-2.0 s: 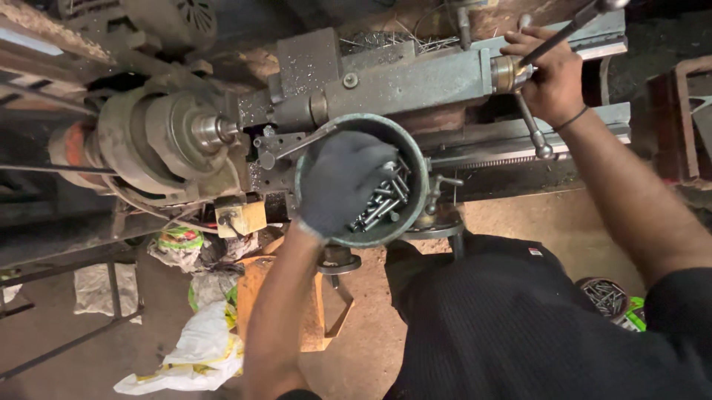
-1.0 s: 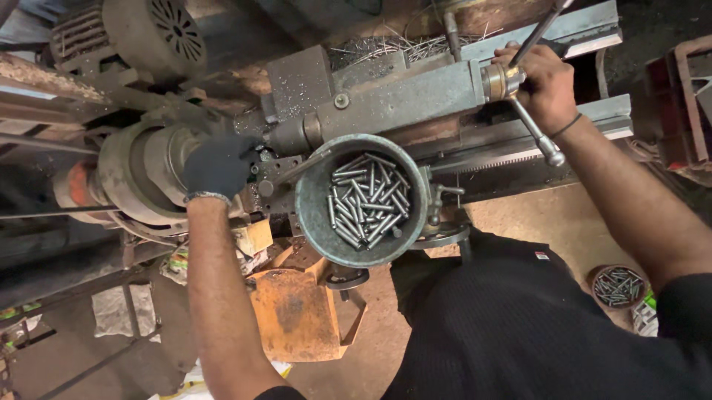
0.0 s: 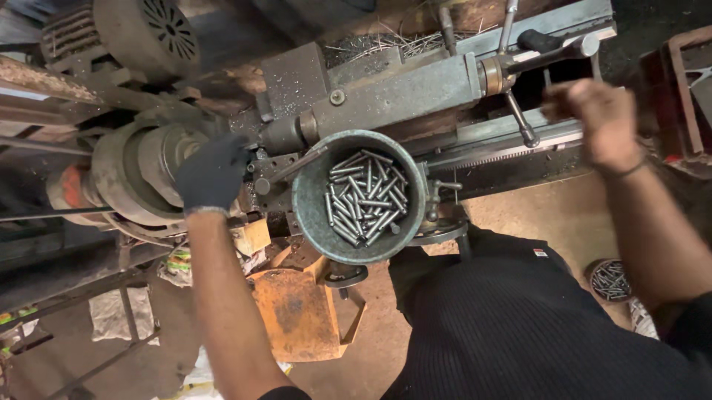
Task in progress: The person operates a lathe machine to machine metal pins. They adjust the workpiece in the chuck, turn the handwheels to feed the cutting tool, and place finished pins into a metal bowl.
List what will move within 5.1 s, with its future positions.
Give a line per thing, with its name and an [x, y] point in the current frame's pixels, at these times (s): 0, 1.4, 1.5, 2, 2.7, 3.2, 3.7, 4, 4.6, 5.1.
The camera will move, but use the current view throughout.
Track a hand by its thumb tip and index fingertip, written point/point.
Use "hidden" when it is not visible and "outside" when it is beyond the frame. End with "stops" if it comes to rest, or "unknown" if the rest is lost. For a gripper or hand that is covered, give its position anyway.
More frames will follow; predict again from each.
three-spoke tailstock handwheel: [502, 73] [512, 68] [511, 69] [513, 66] [513, 66] [513, 66] [512, 69] [511, 71] [517, 72] [520, 70]
left hand: [242, 150]/[244, 136] [345, 287]/[335, 281] [348, 284]/[331, 279] [369, 270]/[363, 268] [323, 304]/[317, 291] [242, 167]/[248, 145] [252, 149]/[258, 137] [255, 151]/[261, 139] [318, 259]/[328, 264] [376, 276]/[370, 267]
right hand: [579, 87]/[558, 95] [522, 100]/[511, 125] [522, 100]/[510, 126] [510, 106]/[522, 128] unknown

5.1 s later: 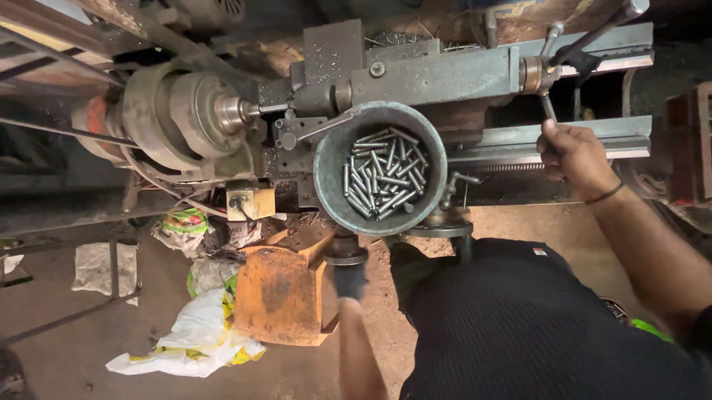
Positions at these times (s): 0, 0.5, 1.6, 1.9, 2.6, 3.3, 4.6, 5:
steel pin: hidden hidden hidden hidden hidden hidden [364, 161] [208, 87]
left hand: [365, 260]/[360, 251] [358, 258]/[325, 246] [332, 250]/[324, 248] [343, 224]/[328, 214] [394, 183]/[392, 166] [399, 169]/[388, 145] [350, 165]/[350, 159] [234, 102]/[239, 93]
right hand: [548, 121]/[546, 150] [546, 124]/[541, 151] [559, 19]/[559, 15] [629, 13]/outside [554, 83]/[559, 41] [547, 85]/[552, 51] [542, 80]/[549, 51] [537, 78]/[545, 49]

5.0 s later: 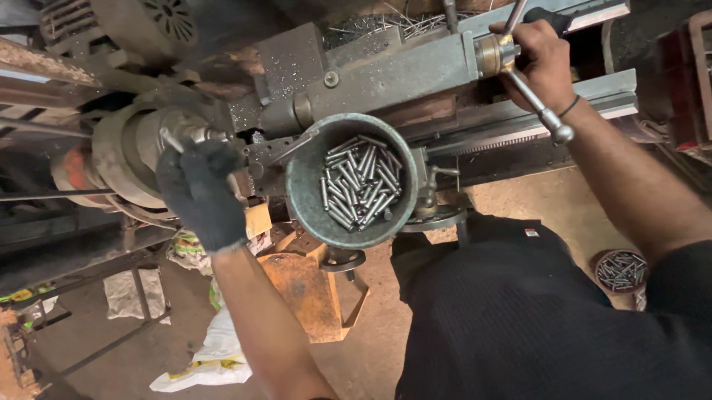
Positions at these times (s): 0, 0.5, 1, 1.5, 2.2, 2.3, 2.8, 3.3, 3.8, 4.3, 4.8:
three-spoke tailstock handwheel: [502, 54] [497, 53] [498, 54] [499, 55] [510, 48] [512, 48] [514, 45] [516, 43] [518, 41] [519, 44] [517, 48]
steel pin: [171, 140] [242, 131] [240, 130] [242, 129] [242, 129] [242, 129] [242, 129] [242, 129] [242, 129] [242, 129] hidden
left hand: [196, 152]/[201, 141] [228, 142]/[229, 129] [227, 140]/[225, 127] [217, 160]/[210, 148] [357, 265]/[360, 253] [362, 259]/[363, 249] [339, 261]/[336, 244] [354, 252]/[317, 257] [330, 253]/[301, 268] [371, 194]/[339, 174] [378, 177]/[373, 169]
right hand: [496, 61]/[498, 32] [494, 67]/[492, 34] [511, 70]/[506, 73] [553, 90]/[539, 80] [530, 86]/[519, 117] [531, 86]/[519, 118] [535, 85]/[520, 115] [537, 84]/[522, 115] [518, 92]/[527, 110] outside [538, 11]/outside

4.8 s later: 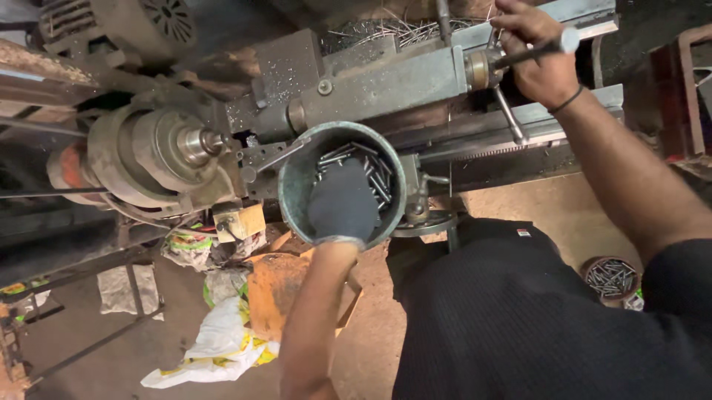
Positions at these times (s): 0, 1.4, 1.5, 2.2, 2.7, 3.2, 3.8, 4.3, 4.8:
left hand: [359, 184]/[354, 176] [227, 142]/[234, 132] [224, 144]/[233, 133] [225, 155]/[219, 138] [306, 257]/[339, 260] [331, 267]/[321, 247] [341, 266]/[312, 263] [318, 271]/[316, 262] [280, 252]/[273, 247]
right hand: [507, 36]/[498, 25] [528, 40]/[510, 27] [547, 42]/[530, 49] [565, 96]/[544, 88] [510, 94]/[509, 131] [512, 90]/[506, 128] [507, 94]/[500, 128] [482, 94]/[493, 100] unknown

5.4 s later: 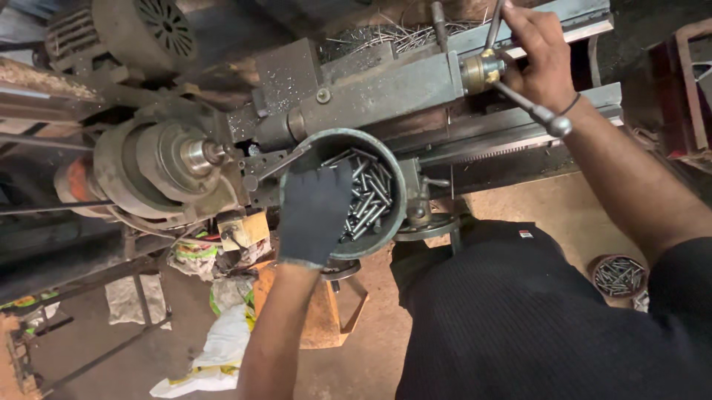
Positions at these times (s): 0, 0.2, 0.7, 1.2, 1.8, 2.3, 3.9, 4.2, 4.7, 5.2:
steel pin: hidden [249, 173] [246, 141] [247, 142] [242, 143] [242, 143] [242, 143] hidden hidden hidden
steel pin: hidden hidden hidden hidden hidden hidden hidden hidden [228, 134] [245, 142]
left hand: [336, 187]/[338, 172] [258, 175]/[255, 163] [231, 153]/[239, 139] [228, 152]/[238, 145] [315, 265]/[333, 275] [330, 279]/[330, 262] [319, 228]/[305, 215] [365, 163]/[364, 161] [223, 139]/[220, 134] [229, 153]/[235, 148]
right hand: [510, 55]/[509, 11] [501, 61]/[495, 23] [489, 91]/[492, 82] [586, 67]/[559, 115] [496, 99]/[488, 115] [501, 100]/[490, 112] outside [517, 54]/[510, 18] [501, 81]/[490, 66] [502, 103]/[500, 107]

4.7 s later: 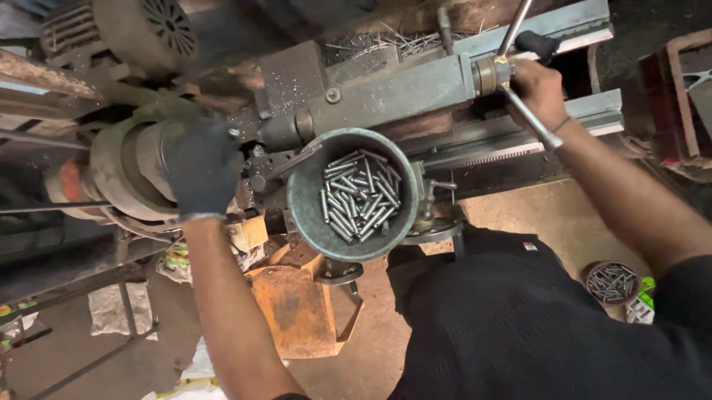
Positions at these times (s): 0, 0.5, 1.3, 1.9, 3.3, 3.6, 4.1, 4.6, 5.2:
steel pin: [234, 132] [249, 142] [246, 143] [246, 143] [246, 143] hidden hidden hidden hidden
steel pin: hidden hidden hidden hidden hidden hidden [318, 172] [248, 142] [251, 145]
left hand: [231, 137]/[228, 131] [234, 153]/[240, 148] [334, 264]/[355, 265] [334, 278]/[331, 259] [287, 268]/[275, 262] [371, 174]/[343, 172] [321, 180]/[311, 171] [239, 151]/[247, 143] [240, 153]/[248, 144]
right hand: [506, 84]/[496, 69] [509, 105]/[506, 109] [513, 109]/[506, 136] [513, 111]/[505, 134] outside [510, 42]/[503, 47] [505, 65]/[497, 59] [508, 94]/[504, 86] [561, 100]/[545, 97]

